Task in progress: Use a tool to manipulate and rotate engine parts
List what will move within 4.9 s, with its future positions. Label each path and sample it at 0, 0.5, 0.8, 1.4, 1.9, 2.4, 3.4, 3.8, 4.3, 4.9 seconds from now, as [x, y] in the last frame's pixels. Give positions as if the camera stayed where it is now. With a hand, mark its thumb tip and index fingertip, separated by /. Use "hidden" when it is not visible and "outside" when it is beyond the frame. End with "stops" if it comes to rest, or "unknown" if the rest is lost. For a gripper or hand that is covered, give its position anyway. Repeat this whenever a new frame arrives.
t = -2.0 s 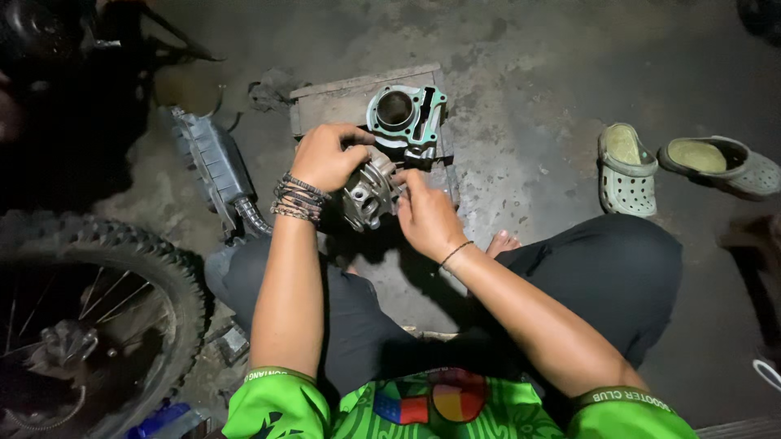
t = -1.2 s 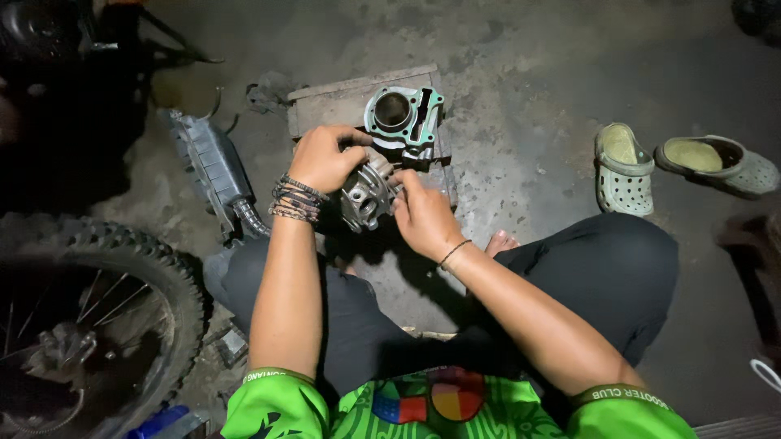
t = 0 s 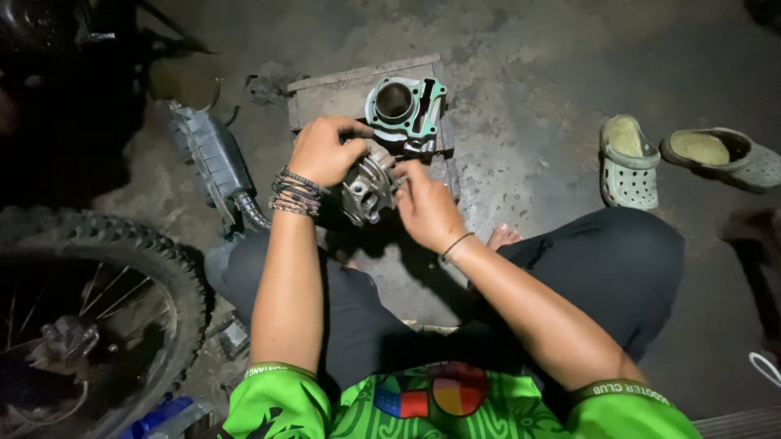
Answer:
thin green and grey gasket: hidden [401, 187] [405, 183] [417, 172] [405, 178] [396, 185] [413, 172] [395, 180] [412, 173] [410, 220]
slim metal scraping tool: [400, 180] [496, 229] [509, 221] hidden hidden hidden hidden hidden hidden [431, 204]
right hand: [404, 194]/[397, 175] [400, 207]/[417, 198] [417, 207]/[430, 206] [436, 199]/[450, 207] [418, 212]/[438, 215] [414, 230]/[424, 224] [421, 219]/[430, 214] [415, 237]/[420, 232] [427, 214]/[436, 211] [432, 210]/[446, 220]

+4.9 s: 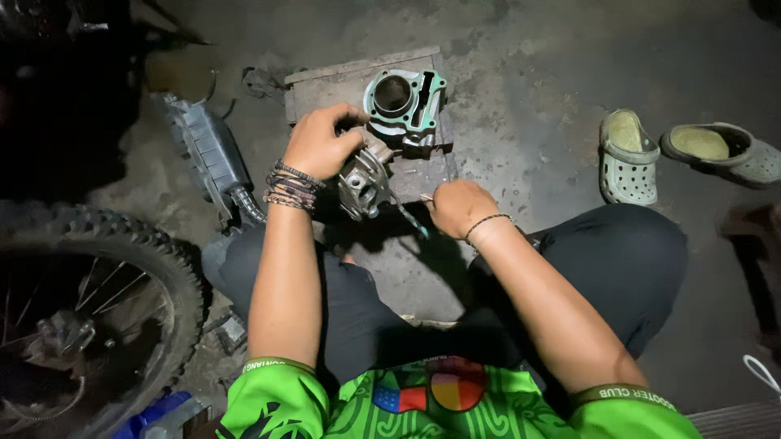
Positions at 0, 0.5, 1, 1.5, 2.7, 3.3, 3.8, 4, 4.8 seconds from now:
slim metal scraping tool: [430, 199] [427, 186] [423, 173] [420, 159] [408, 173] hidden hidden hidden hidden
right hand: [431, 205]/[445, 216] [454, 134]/[434, 157] [449, 133]/[428, 149] [429, 176]/[428, 181] [416, 202]/[404, 172] [414, 199]/[404, 169] [418, 202]/[407, 172] stops

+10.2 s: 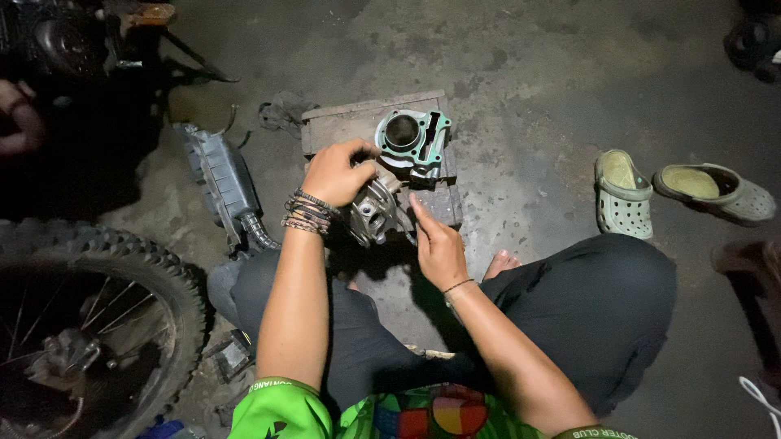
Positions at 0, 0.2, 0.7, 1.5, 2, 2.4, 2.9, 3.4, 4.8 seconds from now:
thin green and grey gasket: [406, 230] [407, 230] [406, 231] [409, 232] [410, 235] [410, 235] [413, 239] [413, 240] [415, 246]
right hand: [423, 224]/[410, 196] [423, 225]/[410, 196] [425, 224]/[414, 197] [428, 222]/[417, 195] [429, 220]/[418, 192] [433, 225]/[415, 196] [436, 228]/[415, 203] stops

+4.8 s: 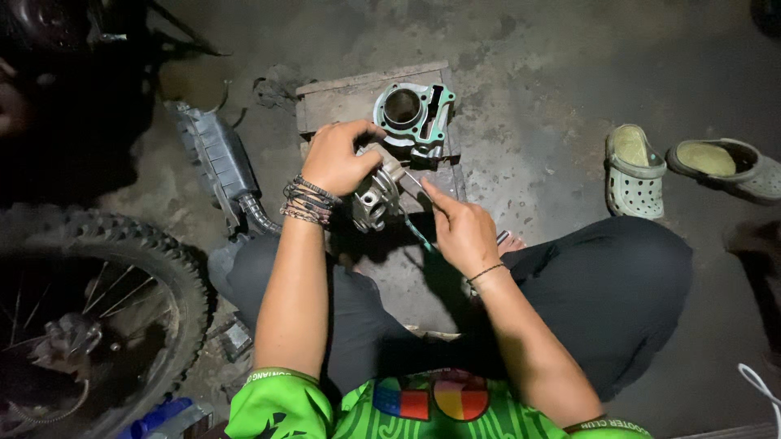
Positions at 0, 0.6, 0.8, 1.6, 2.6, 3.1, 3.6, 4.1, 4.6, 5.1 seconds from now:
right hand: [443, 215]/[424, 186] [445, 213]/[424, 186] [442, 212]/[422, 186] [443, 212]/[423, 186] [444, 213]/[423, 184] [442, 216]/[421, 186] [441, 214]/[422, 188] [442, 216]/[425, 183] [444, 215]/[425, 184] [428, 208]/[418, 197]

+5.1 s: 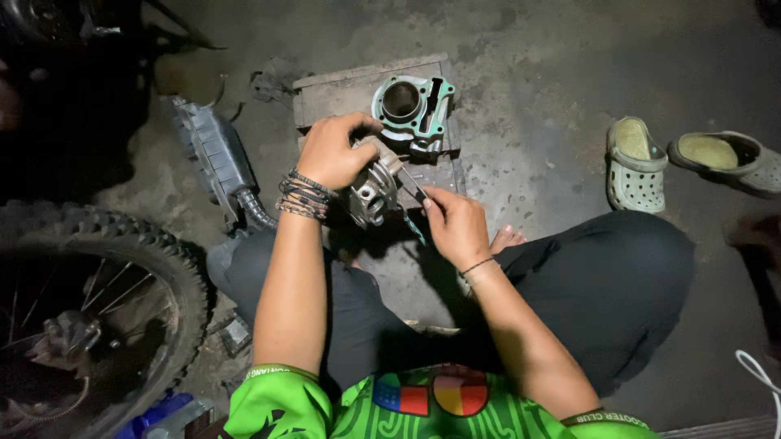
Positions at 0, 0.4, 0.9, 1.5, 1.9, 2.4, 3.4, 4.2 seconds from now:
thin green and grey gasket: [412, 224] [412, 225] [413, 225] [413, 225] [410, 225] [411, 278] stops

